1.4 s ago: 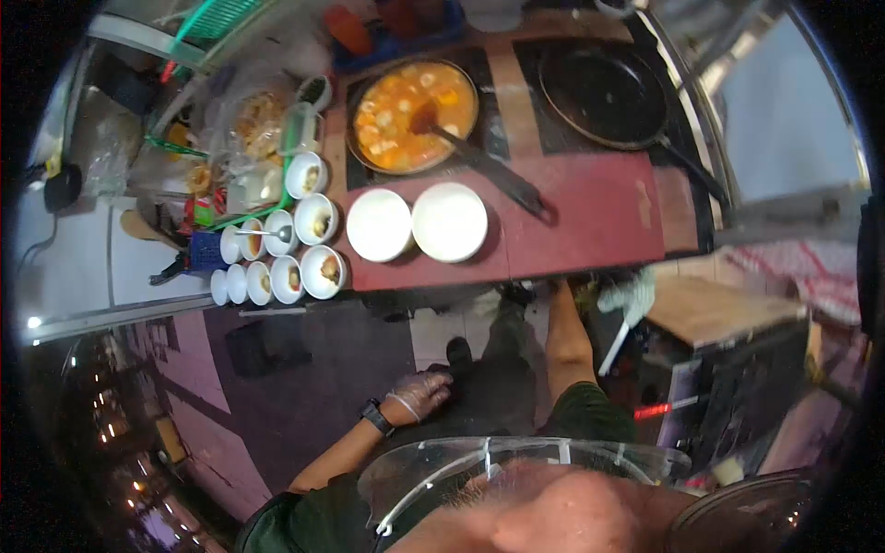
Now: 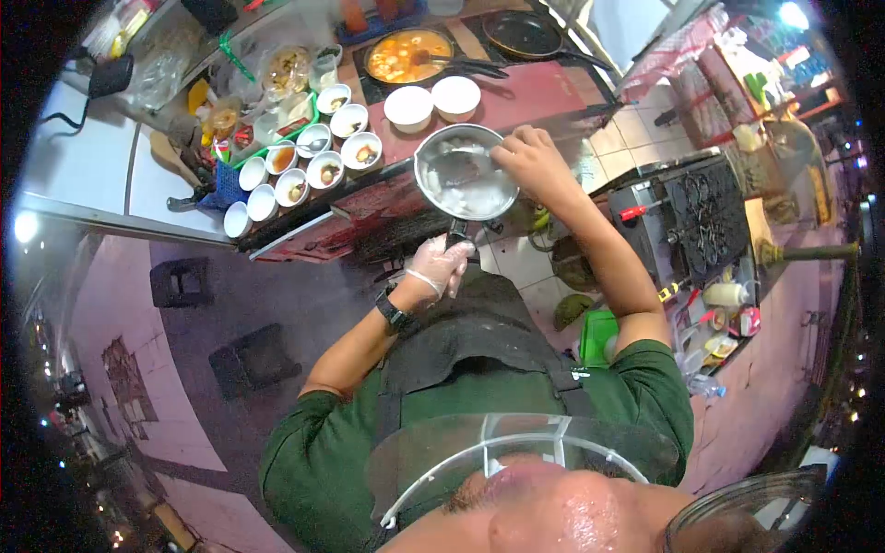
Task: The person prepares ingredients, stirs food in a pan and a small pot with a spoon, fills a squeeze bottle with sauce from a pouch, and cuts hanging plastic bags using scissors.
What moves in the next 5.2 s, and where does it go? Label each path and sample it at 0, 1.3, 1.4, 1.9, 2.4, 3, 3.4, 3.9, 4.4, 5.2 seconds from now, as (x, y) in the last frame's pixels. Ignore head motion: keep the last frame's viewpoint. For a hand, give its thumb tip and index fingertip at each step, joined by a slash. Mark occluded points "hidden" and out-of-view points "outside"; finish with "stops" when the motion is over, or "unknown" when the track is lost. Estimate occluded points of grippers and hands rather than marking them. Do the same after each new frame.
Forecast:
small metal saucepan with black handle: (466, 173) (504, 117) (503, 115) (497, 110) (491, 106) (496, 108) (494, 119) (464, 115) (447, 115) (448, 117)
black slotted spatula: hidden (522, 97) (515, 101) (517, 99) (511, 98) (502, 89) (506, 108) (473, 110) (453, 108) (451, 112)
left hand: (468, 244)/(465, 253) (481, 157)/(483, 172) (482, 156)/(484, 171) (475, 154)/(476, 173) (472, 150)/(471, 169) (470, 150)/(471, 165) (469, 164)/(467, 182) (445, 165)/(445, 183) (427, 166)/(430, 182) (422, 168)/(425, 184)
right hand: (511, 164)/(501, 155) (539, 103)/(543, 103) (535, 110)/(539, 108) (537, 105)/(526, 95) (535, 97)/(525, 89) (535, 85)/(534, 79) (530, 112)/(525, 102) (501, 107)/(494, 98) (476, 103)/(468, 95) (481, 109)/(476, 100)

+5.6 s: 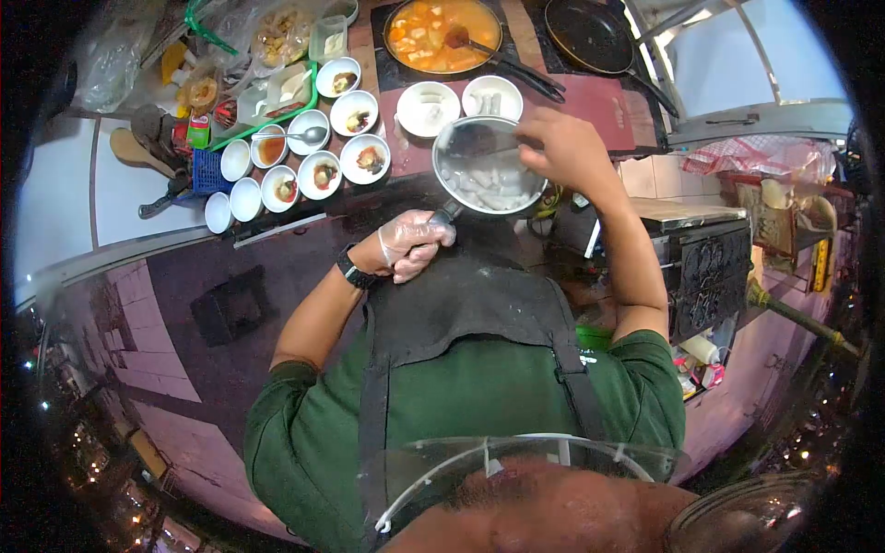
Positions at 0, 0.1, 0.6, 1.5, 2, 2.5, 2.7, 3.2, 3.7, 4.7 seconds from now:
small metal saucepan with black handle: (488, 165) (489, 163) (493, 170) (493, 162) (500, 162) (524, 172) (528, 174) (527, 173) (513, 176) (529, 193)
black slotted spatula: (488, 140) (484, 132) (492, 155) (491, 128) (541, 158) (521, 161) (527, 160) (528, 150) (519, 159) (538, 184)
left hand: (444, 228)/(444, 245) (443, 227)/(443, 244) (452, 238)/(448, 252) (448, 228)/(447, 238) (456, 235)/(443, 248) (479, 240)/(464, 251) (483, 241)/(469, 252) (485, 238)/(468, 249) (473, 249)/(453, 259) (482, 262)/(462, 269)
right hand: (528, 150)/(524, 133) (531, 147)/(531, 130) (530, 167)/(533, 153) (538, 143)/(535, 126) (588, 167)/(584, 158) (565, 173)/(558, 156) (572, 173)/(564, 154) (572, 162)/(565, 145) (564, 159)/(554, 141) (580, 189)/(572, 170)

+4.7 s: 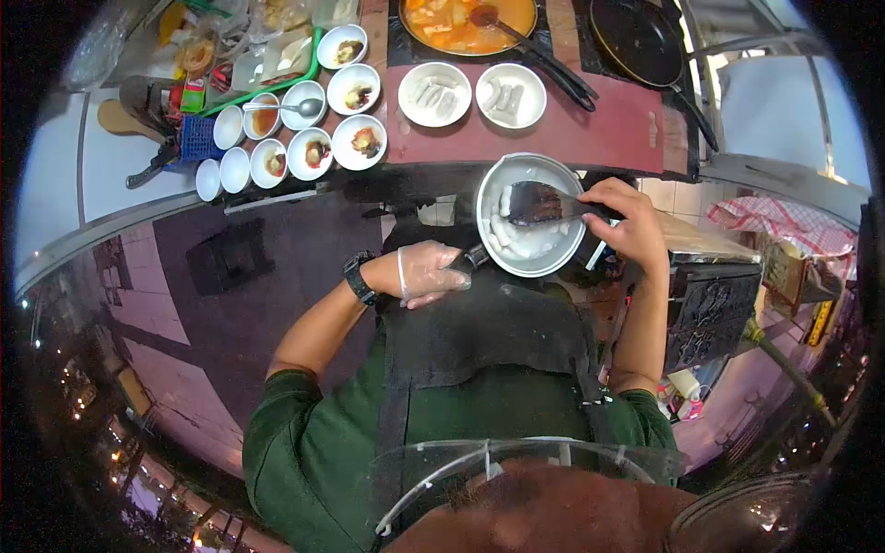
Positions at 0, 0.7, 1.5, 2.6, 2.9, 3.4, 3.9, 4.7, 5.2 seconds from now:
small metal saucepan with black handle: (532, 214) (552, 228) hidden hidden hidden hidden hidden hidden hidden
black slotted spatula: (545, 205) (564, 220) hidden hidden hidden hidden hidden hidden hidden
roll of green tape: hidden hidden hidden hidden hidden hidden outside (259, 66) (266, 94)
left hand: (466, 283)/(443, 286) (497, 273)/(486, 262) (544, 180)/(539, 181) (408, 212)/(403, 214) (434, 210)/(431, 215) (360, 209)/(371, 200) (288, 218)/(299, 214) (156, 165)/(138, 121) (182, 158)/(158, 117)
right hand: (591, 220)/(587, 198) (611, 285)/(616, 263) (583, 231)/(615, 222) outside unknown

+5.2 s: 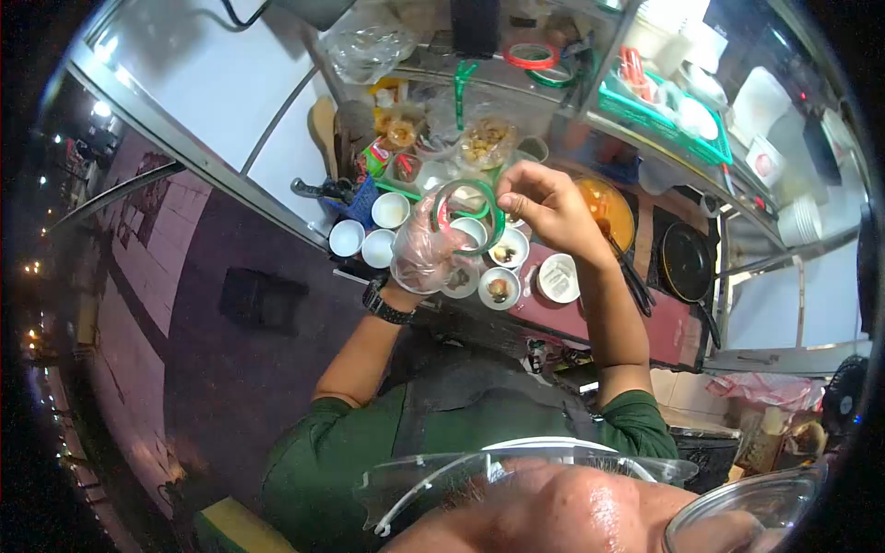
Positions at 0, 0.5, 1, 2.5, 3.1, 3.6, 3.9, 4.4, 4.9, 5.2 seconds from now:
roll of green tape: (466, 217) (418, 179) (441, 115) (453, 132) (446, 156) (445, 154) (445, 153) (447, 152) (440, 168) (445, 162)
black-handled scissors: hidden hidden hidden hidden (315, 188) (366, 148) (436, 157) (432, 151) (458, 190) (406, 120)
left hand: (467, 239)/(464, 195) (389, 198)/(408, 197) (379, 123)/(396, 115) (405, 142)/(409, 134) (420, 159)/(418, 149) (412, 154)/(411, 146) (415, 155)/(416, 147) (413, 157)/(415, 149) (409, 163)/(411, 156) (403, 160)/(404, 150)
right hand: (500, 202)/(503, 199) (382, 110)/(377, 107) (387, 39)/(389, 35) (407, 53)/(417, 40) (334, 196)/(337, 192) (377, 138)/(371, 144) (442, 172)/(446, 160) (436, 170)/(440, 155) (447, 206)/(451, 184) (403, 148)/(416, 124)

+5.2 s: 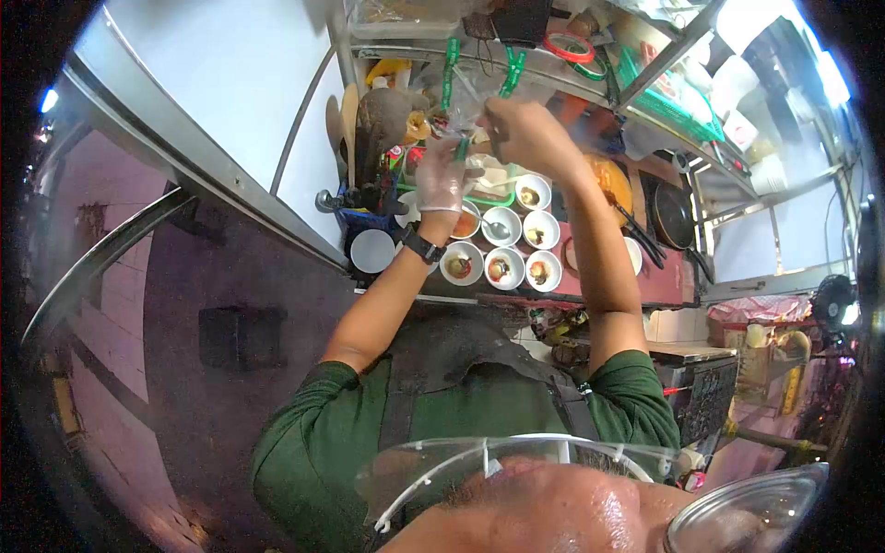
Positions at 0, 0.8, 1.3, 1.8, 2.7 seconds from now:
roll of green tape: (460, 152) (469, 127) (458, 143) (458, 138) (461, 154)
black-handled scissors: (483, 113) (455, 13) (518, 169) (492, 135) (501, 51)
left hand: (465, 157)/(461, 145) (475, 138)/(466, 119) (469, 148)/(465, 142) (459, 146)/(457, 134) (469, 159)/(462, 150)
right hand: (482, 144)/(494, 118) (477, 27)/(463, 14) (514, 179)/(528, 159) (500, 169)/(518, 155) (488, 78)/(504, 68)

